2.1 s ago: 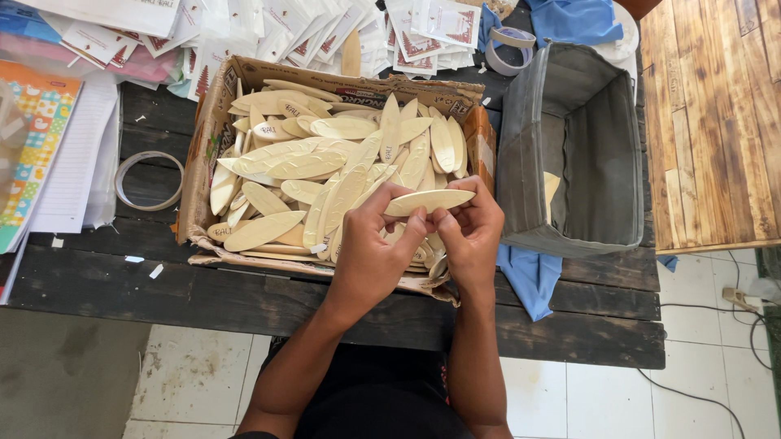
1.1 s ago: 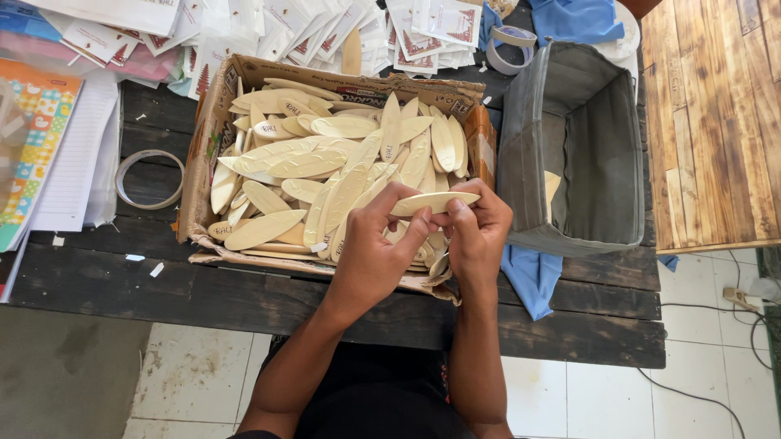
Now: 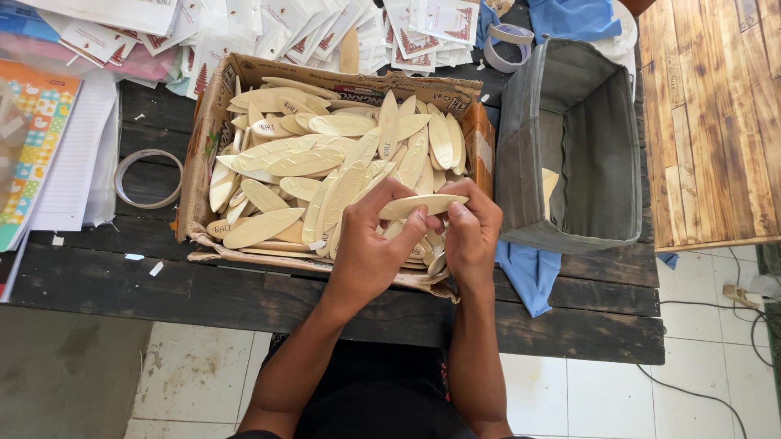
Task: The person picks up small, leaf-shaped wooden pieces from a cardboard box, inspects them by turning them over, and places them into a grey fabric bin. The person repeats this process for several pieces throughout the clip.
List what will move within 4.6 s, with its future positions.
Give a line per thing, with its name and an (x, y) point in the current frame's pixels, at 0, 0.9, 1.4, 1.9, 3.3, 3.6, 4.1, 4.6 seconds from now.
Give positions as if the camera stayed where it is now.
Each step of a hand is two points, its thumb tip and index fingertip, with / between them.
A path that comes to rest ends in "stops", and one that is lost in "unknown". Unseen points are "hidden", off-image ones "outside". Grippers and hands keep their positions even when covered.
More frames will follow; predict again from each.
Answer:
left hand: (430, 214)/(426, 216) (421, 198)/(428, 211) (425, 203)/(431, 213) (426, 206)/(434, 210) (404, 222)/(434, 207) (401, 223)/(431, 205) (414, 214)/(430, 204) (416, 215)/(436, 200)
right hand: (455, 205)/(434, 205) (455, 206)/(437, 205) (456, 206)/(441, 207) (452, 203)/(443, 212) (466, 192)/(449, 206) stops

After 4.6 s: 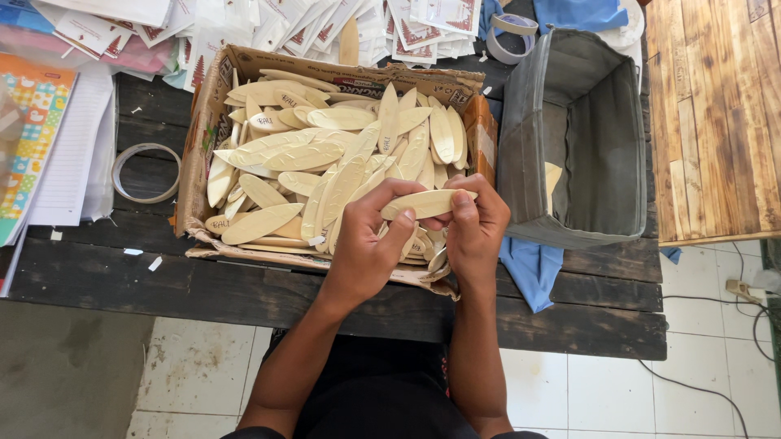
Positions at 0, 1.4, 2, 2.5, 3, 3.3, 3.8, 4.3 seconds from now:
pointed leaf-shaped wooden piece: (428, 204) (434, 200) (443, 202) (444, 202) (441, 202) (429, 200) (426, 197) (445, 188)
left hand: (415, 210)/(436, 195) (416, 216)/(433, 197) (418, 228)/(447, 189) (409, 211)/(436, 185) (413, 209)/(441, 188) (423, 204)/(435, 189) (398, 189)/(424, 188) (396, 185)/(409, 152)
right hand: (466, 189)/(449, 200) (449, 190)/(446, 193) (457, 189)/(457, 191) (460, 190)/(458, 193) (440, 189)/(449, 192) (450, 186)/(439, 193) (460, 182)/(435, 193) (483, 187)/(476, 177)

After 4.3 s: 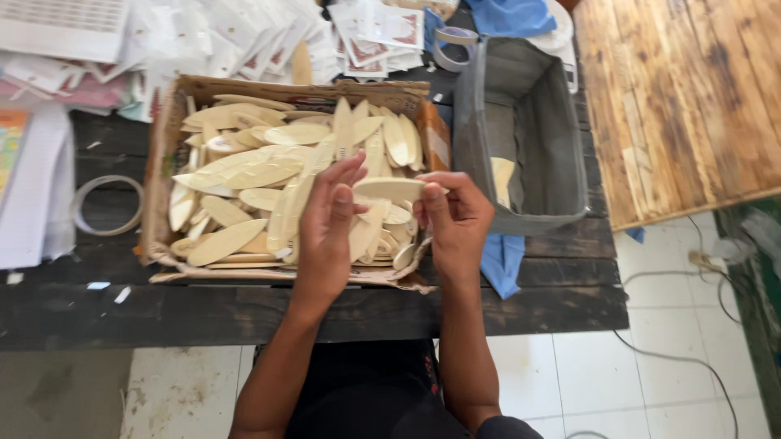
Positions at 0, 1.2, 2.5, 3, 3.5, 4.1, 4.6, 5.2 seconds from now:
pointed leaf-shaped wooden piece: (397, 189) (504, 170) stops
oval wooden piece with BALI lettering: hidden hidden (373, 170) (384, 192) stops
left hand: (344, 188)/(357, 158) (415, 224)/(404, 227) (357, 194)/(352, 159) (371, 198)/(368, 180) (353, 194)/(371, 179) (381, 207)/(369, 188) (379, 203)/(371, 184) (367, 195)/(371, 184)
right hand: (430, 183)/(424, 176) (522, 137)/(517, 123) (413, 164)/(401, 160) (422, 178)/(412, 172) stops

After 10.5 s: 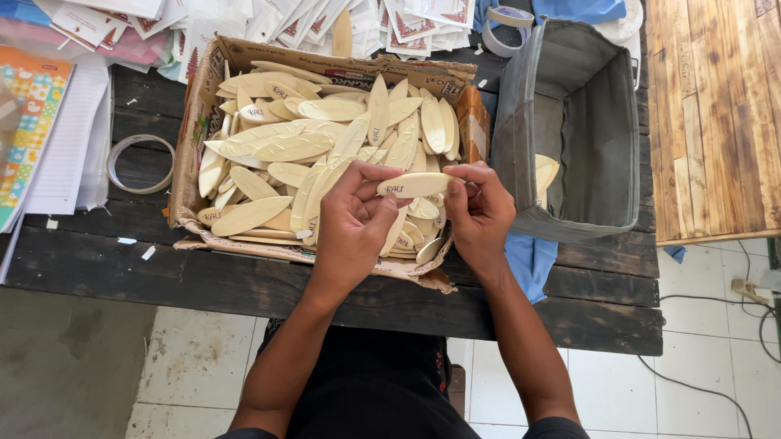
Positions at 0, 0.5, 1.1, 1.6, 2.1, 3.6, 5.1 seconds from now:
left hand: (393, 195)/(396, 171) (397, 200)/(397, 175) (402, 199)/(397, 173) (401, 200)/(399, 173) (395, 194)/(396, 172) (393, 198)/(401, 179) (389, 184)/(406, 157)

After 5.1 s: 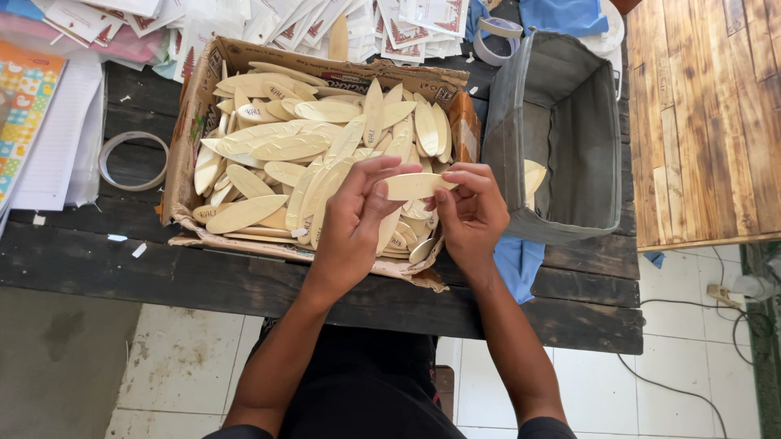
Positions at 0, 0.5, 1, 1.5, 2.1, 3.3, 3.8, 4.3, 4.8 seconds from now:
left hand: (386, 184)/(402, 158) (396, 189)/(401, 161) (404, 197)/(403, 160) (409, 195)/(402, 167) (404, 196)/(401, 183) (407, 206)/(402, 177) (391, 194)/(386, 146) (394, 202)/(379, 141) (390, 197)/(397, 156)
right hand: (442, 189)/(448, 176) (456, 182)/(451, 172) (446, 184)/(443, 168) (444, 183)/(440, 170) (435, 188)/(439, 170) (436, 190)/(438, 172) (426, 188)/(439, 171) (427, 184)/(440, 193) (425, 182)/(435, 194)

